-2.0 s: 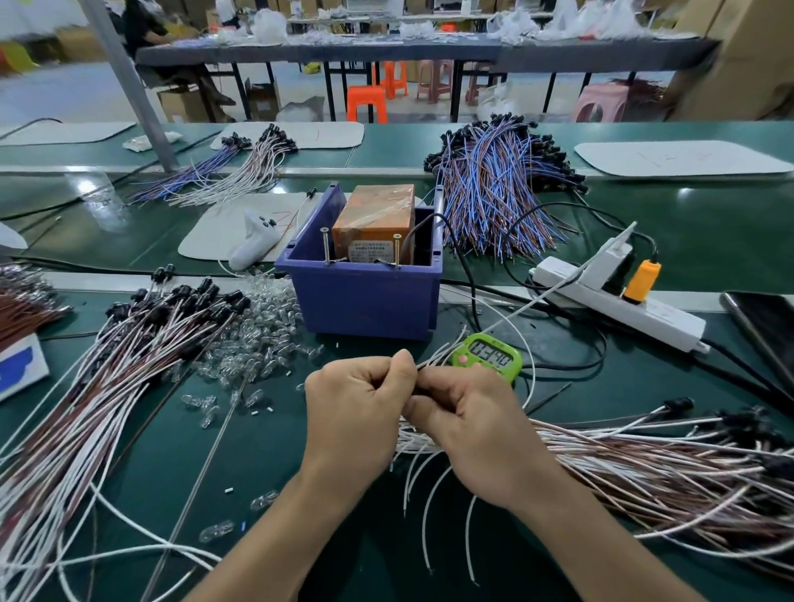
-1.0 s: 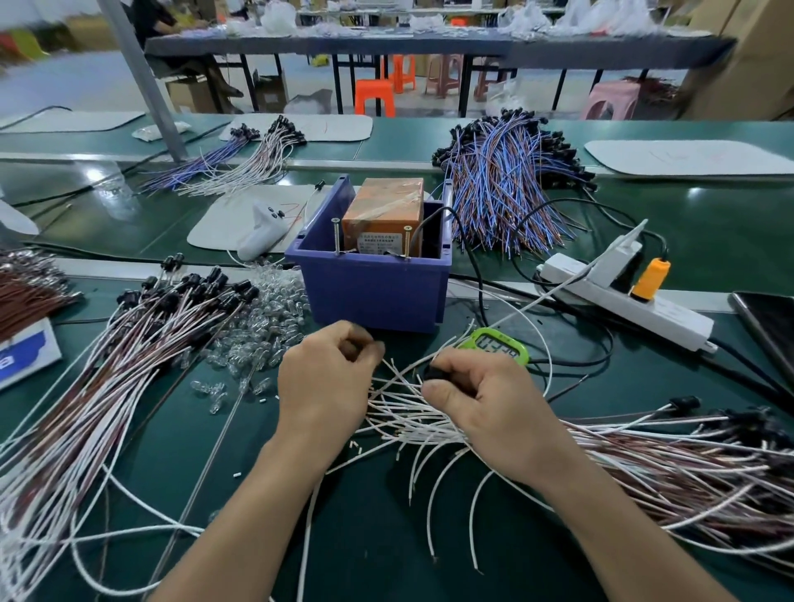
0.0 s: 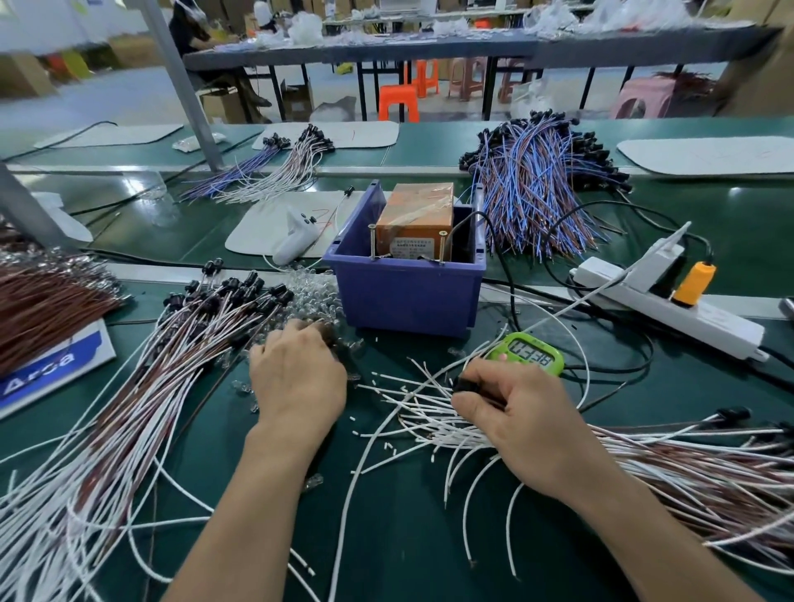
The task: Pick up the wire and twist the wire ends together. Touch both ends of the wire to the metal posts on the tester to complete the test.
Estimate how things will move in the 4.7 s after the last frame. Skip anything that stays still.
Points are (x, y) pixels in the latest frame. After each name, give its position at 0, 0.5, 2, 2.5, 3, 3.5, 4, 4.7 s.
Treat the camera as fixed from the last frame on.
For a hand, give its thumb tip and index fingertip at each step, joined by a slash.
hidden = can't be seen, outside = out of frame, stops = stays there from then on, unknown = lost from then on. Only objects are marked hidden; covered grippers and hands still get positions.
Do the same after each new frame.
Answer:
white and brown wire with black bulb socket: (466, 387) (469, 381) (496, 357) (484, 370) (483, 376) (483, 371) (483, 380) (485, 377)
small clear glass bulb: hidden hidden (454, 355) (466, 363) (468, 372) (467, 368) (466, 378) (468, 375)
left hand: (318, 348)/(322, 345) (377, 331)/(382, 322) (456, 355)/(440, 348) (463, 369)/(468, 353) (473, 383)/(475, 362) (462, 374)/(476, 359) (464, 388)/(474, 373) (466, 385)/(469, 370)
right hand: (450, 393)/(464, 413) (450, 388)/(461, 403) (498, 369)/(491, 364) (482, 381)/(475, 368) (478, 384)/(470, 369) (479, 382)/(475, 364) (478, 390)/(475, 377) (481, 390)/(476, 370)

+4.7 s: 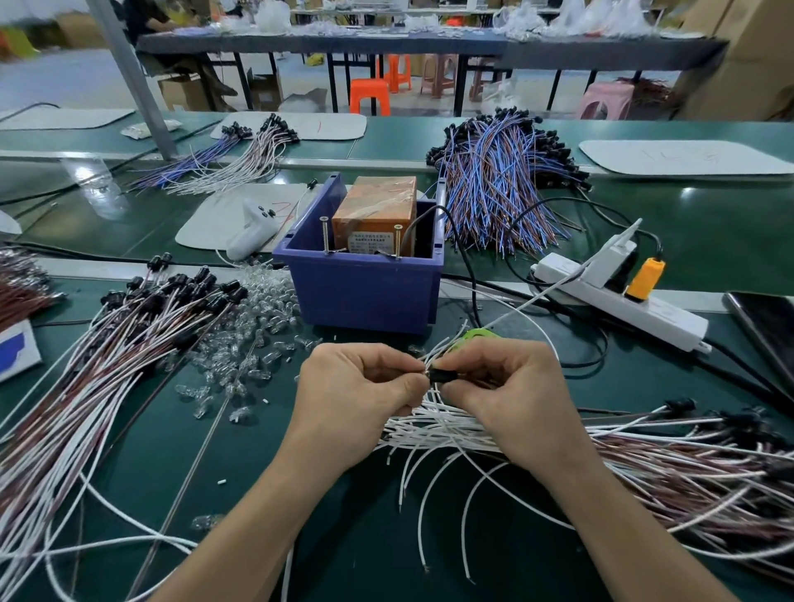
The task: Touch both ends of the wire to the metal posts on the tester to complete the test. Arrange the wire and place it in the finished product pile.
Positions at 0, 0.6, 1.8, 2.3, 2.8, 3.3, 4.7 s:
white and brown wire with black bulb socket: (442, 375) (474, 367) (459, 375) (456, 376) (452, 374) (447, 369) (446, 377)
small clear glass bulb: (426, 374) (443, 370) (441, 376) (438, 375) (437, 374) hidden hidden
left hand: (424, 384)/(425, 369) (442, 378)/(438, 363) (435, 385)/(442, 368) (435, 379)/(440, 368) (437, 388)/(438, 368) (435, 380)/(436, 368) (436, 389)/(437, 376)
right hand: (438, 389)/(432, 368) (456, 398)/(473, 364) (445, 398)/(449, 372) (446, 393)/(445, 372) (444, 384)/(443, 365) (444, 382)/(443, 362) (449, 388)/(445, 370)

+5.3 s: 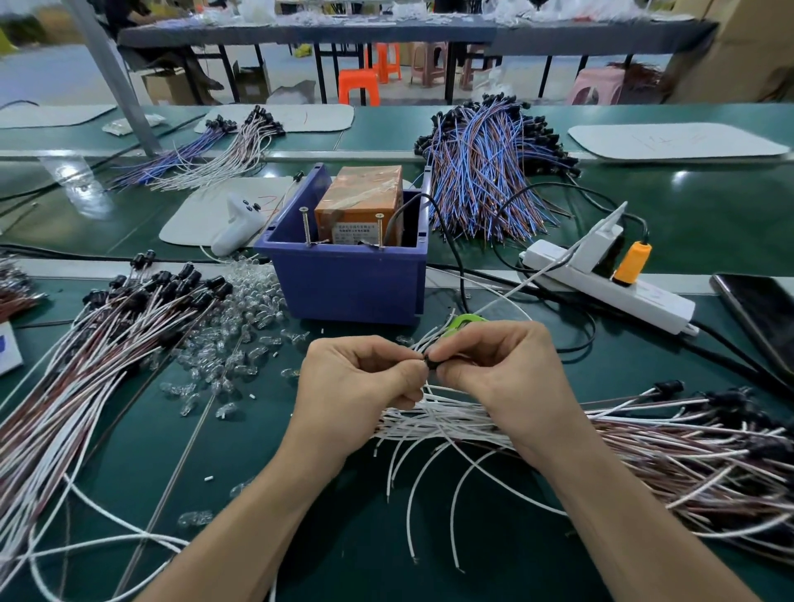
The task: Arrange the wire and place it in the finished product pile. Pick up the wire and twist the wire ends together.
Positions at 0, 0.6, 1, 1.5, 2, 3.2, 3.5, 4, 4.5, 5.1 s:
white and brown wire with black bulb socket: (432, 362) (431, 371) (438, 359) (463, 354) (464, 381) (442, 375) (439, 385) (435, 411) (444, 405) (429, 328)
small clear glass bulb: hidden hidden (425, 355) (434, 361) (446, 380) hidden hidden hidden hidden hidden
left hand: (419, 371)/(426, 363) (430, 384)/(428, 367) (427, 363)/(424, 351) (449, 376)/(429, 349) (454, 393)/(441, 361) (437, 388)/(432, 359) (440, 398)/(432, 371) (440, 441)/(444, 401) (458, 418)/(447, 389) (353, 344)/(362, 324)
right hand: (434, 372)/(429, 356) (430, 383)/(426, 365) (435, 379)/(434, 354) (466, 340)/(440, 356) (468, 366)/(439, 374) (449, 374)/(430, 370) (444, 382)/(427, 375) (437, 407)/(413, 379) (445, 402)/(414, 378) (501, 359)/(487, 336)

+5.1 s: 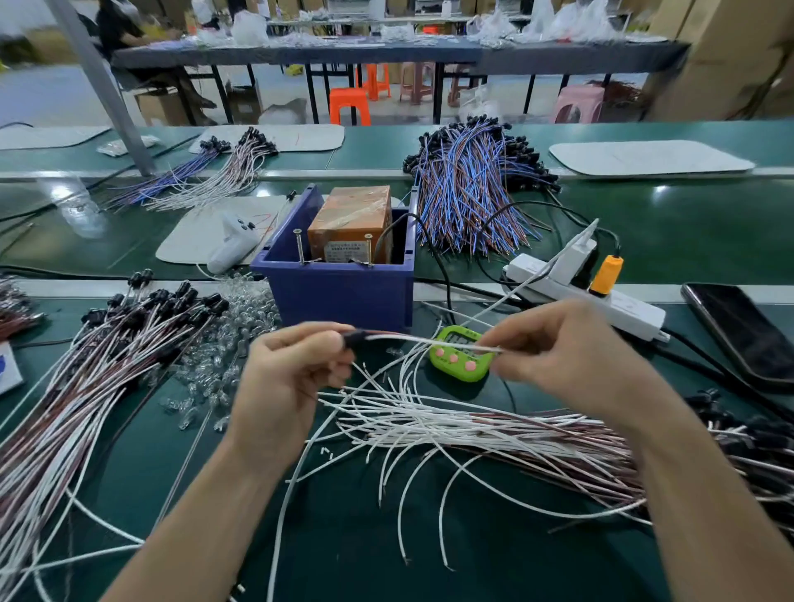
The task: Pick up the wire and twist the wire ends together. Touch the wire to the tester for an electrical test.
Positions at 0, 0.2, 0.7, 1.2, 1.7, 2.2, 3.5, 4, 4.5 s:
white and brown wire with black bulb socket: (416, 340) (418, 336) (489, 426) (432, 443) (449, 461) (453, 460) (432, 425) (361, 294) (373, 289)
left hand: (345, 356)/(353, 338) (301, 348)/(306, 340) (379, 354)/(408, 366) (306, 324)/(318, 324) (281, 309)/(290, 344) (290, 334)/(291, 384) (273, 312)/(315, 324) (278, 304)/(296, 323) (266, 283)/(258, 267)
right hand: (484, 368)/(469, 346) (524, 321)/(519, 318) (493, 394)/(456, 409) (421, 408)/(403, 378) (421, 406)/(413, 387) (469, 329)/(465, 332) (403, 324)/(396, 323) (377, 293)/(383, 312) (391, 286)/(398, 304)

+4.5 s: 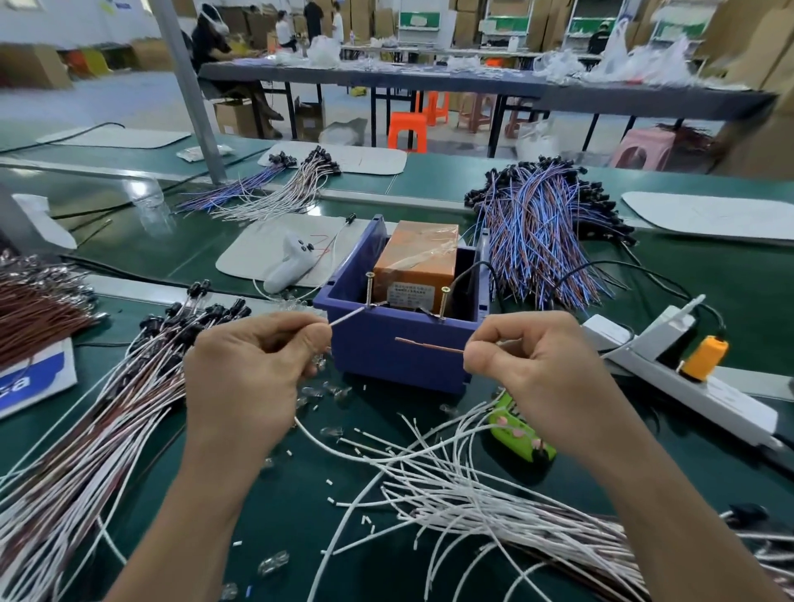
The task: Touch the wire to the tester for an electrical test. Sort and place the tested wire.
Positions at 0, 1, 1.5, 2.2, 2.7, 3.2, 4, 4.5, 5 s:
white and brown wire with black bulb socket: (444, 350) (461, 405) (462, 415) (467, 418) (540, 478) (573, 507) hidden hidden hidden
bundle of white and brown socket wires: (595, 536) (595, 536) (595, 536) (595, 536) (595, 536) (595, 536) (703, 594) (690, 601) (690, 601)
left hand: (329, 326)/(325, 310) (319, 301)/(324, 312) (324, 306)/(330, 303) (328, 304)/(336, 314) (430, 390)/(447, 387) (485, 470)/(491, 444) outside/(566, 501) (518, 514)/(550, 500) (529, 529)/(543, 499)
right hand: (464, 349)/(470, 371) (483, 322)/(485, 344) (481, 320)/(484, 341) (484, 315)/(480, 333) (667, 442)/(649, 418) (663, 541)/(654, 552) (603, 567)/(585, 517) (588, 557)/(589, 537) (544, 536)/(543, 509)

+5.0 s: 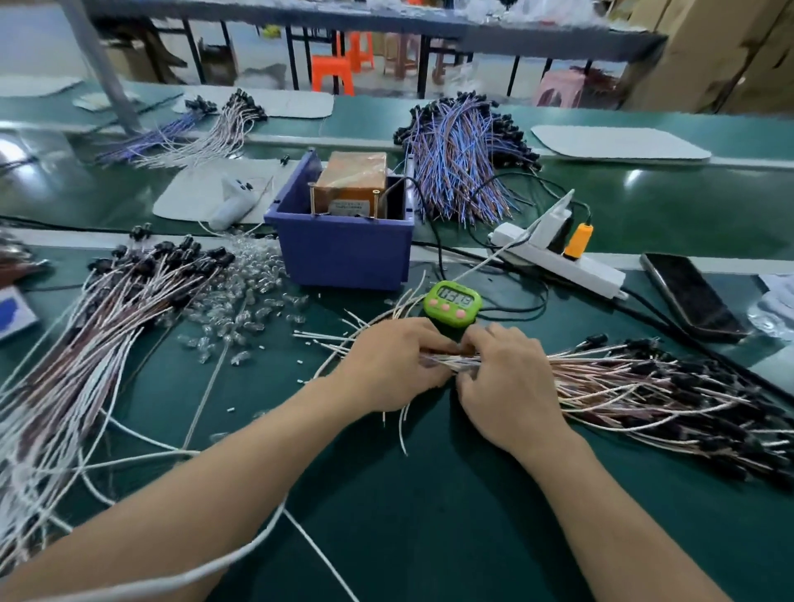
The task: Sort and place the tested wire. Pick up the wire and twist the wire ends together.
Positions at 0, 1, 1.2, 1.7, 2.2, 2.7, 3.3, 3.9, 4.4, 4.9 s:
loose bundle of white and brown socket wires: (87, 354) (62, 428) (67, 425) (66, 431) (77, 381) stops
white and brown wire with black bulb socket: hidden hidden hidden hidden (48, 218) (372, 263) (413, 297) (413, 295) (420, 294) (420, 301)
left hand: (455, 366)/(465, 348) (155, 311)/(165, 290) (105, 337)/(42, 289) (109, 328)/(62, 289) (0, 274)/outside (285, 258)/(286, 269) (422, 306)/(414, 261) (409, 292)/(415, 302) (405, 291)/(404, 292) (409, 294)/(403, 283)
right hand: (466, 372)/(465, 356) (242, 301)/(196, 292) (159, 315)/(126, 289) (145, 266)/(107, 267) (125, 200)/(101, 232) (393, 261)/(387, 288) (438, 325)/(432, 317) (431, 313)/(422, 308) (457, 300)/(441, 300) (432, 295)/(432, 306)

